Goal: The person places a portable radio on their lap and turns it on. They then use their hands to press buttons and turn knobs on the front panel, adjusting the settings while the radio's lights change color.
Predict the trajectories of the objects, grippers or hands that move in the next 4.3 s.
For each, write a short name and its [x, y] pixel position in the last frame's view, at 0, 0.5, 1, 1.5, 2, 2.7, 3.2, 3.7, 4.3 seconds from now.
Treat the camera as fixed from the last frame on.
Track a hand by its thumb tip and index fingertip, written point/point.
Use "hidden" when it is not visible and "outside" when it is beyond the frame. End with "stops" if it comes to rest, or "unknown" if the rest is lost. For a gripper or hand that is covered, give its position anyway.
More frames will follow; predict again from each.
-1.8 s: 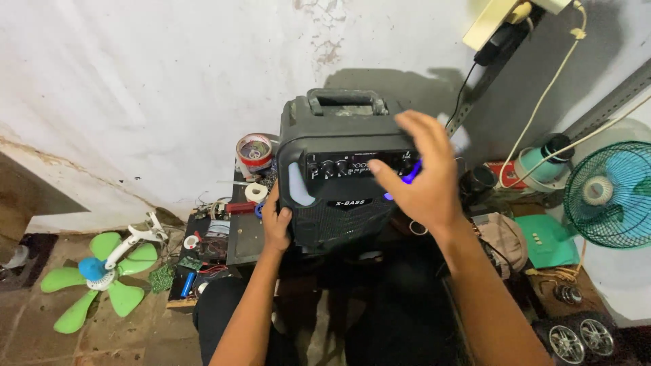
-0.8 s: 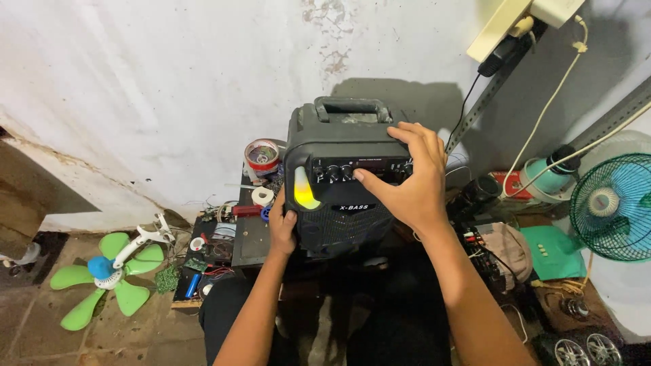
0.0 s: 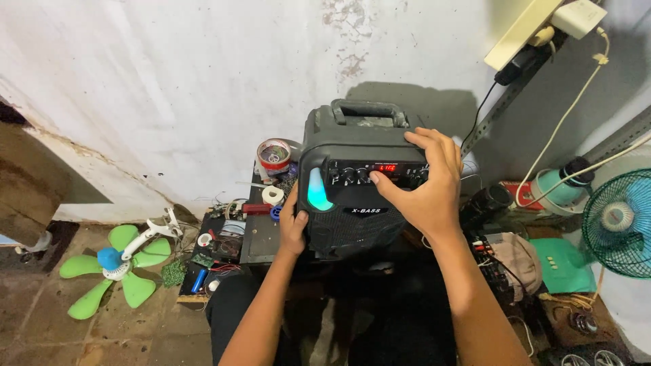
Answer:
left hand: [306, 209]/[302, 178] [306, 210]/[303, 180] [306, 210]/[303, 179] [306, 210]/[303, 178] [306, 208]/[303, 177] [302, 211]/[297, 188] [351, 193]/[313, 144] [372, 186]/[362, 150] [369, 184]/[361, 150]
right hand: [372, 175]/[405, 138] [373, 174]/[405, 138] [372, 174]/[406, 139] [371, 175]/[405, 139] [370, 177]/[404, 138] [393, 231]/[411, 206] [388, 236]/[401, 219] [385, 233]/[398, 216] [385, 232]/[394, 214]

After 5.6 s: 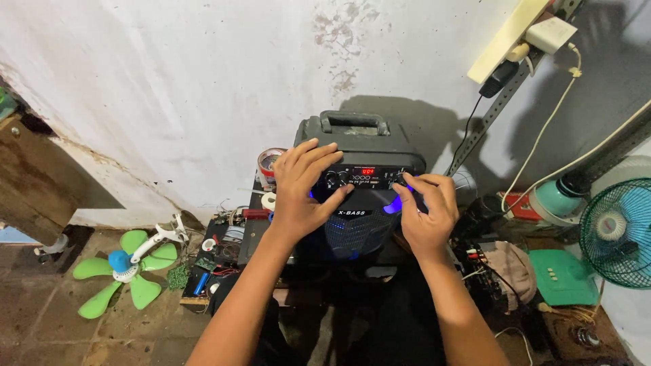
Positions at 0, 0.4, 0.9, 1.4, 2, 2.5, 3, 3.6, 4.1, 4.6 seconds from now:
right hand: [398, 180]/[405, 175] [397, 180]/[406, 178] [396, 179]/[405, 179] [398, 177]/[406, 180] [398, 180]/[404, 178] [386, 181]/[410, 159] [366, 184]/[399, 148] [379, 175]/[398, 147] [370, 177]/[398, 146] [373, 176]/[397, 148]

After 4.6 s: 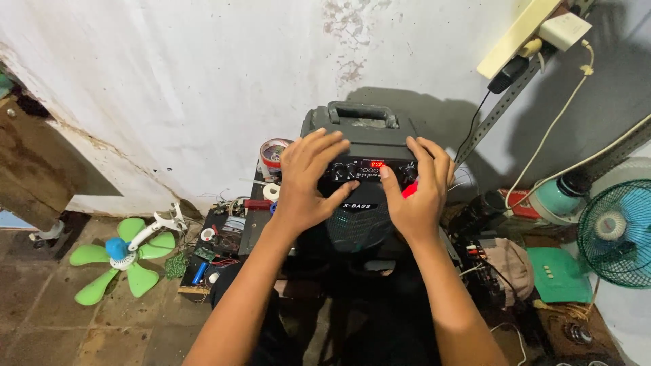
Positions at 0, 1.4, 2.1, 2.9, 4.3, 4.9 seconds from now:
left hand: [355, 183]/[346, 141] [317, 235]/[296, 209] stops
right hand: [382, 167]/[407, 139] [410, 181]/[417, 169] [409, 175]/[417, 174] [409, 175]/[416, 175] [380, 172]/[408, 141] [407, 181]/[413, 172]

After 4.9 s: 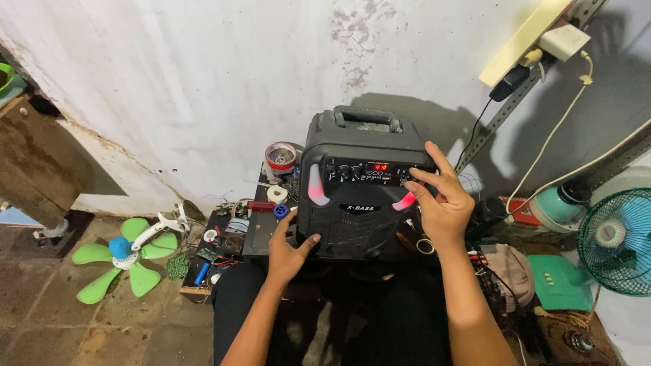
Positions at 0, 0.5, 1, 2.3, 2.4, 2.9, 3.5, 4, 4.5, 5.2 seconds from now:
right hand: [408, 183]/[414, 174] [406, 181]/[412, 170] [406, 181]/[413, 172] [404, 181]/[414, 171] [404, 181]/[414, 171] [407, 182]/[415, 171] [406, 181]/[414, 171] [408, 182]/[416, 171] [388, 181]/[421, 145] [383, 172]/[413, 143]

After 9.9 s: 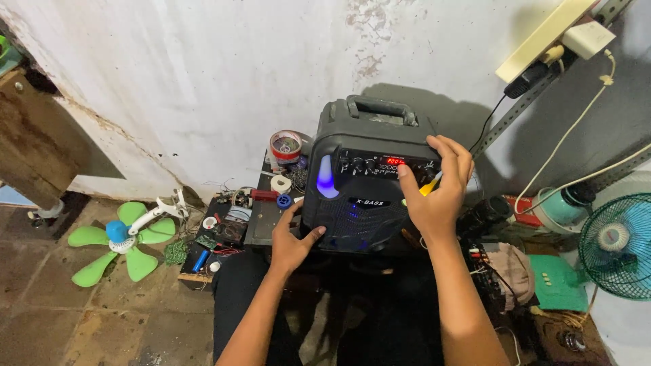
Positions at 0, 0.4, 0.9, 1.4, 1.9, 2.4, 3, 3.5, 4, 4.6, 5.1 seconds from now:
right hand: [400, 164]/[428, 139] [393, 165]/[427, 139] [385, 165]/[429, 139] [386, 164]/[428, 139] [384, 165]/[428, 140] [385, 164]/[428, 139] [411, 162]/[428, 140] [399, 164]/[427, 139] [390, 165]/[427, 140] stops

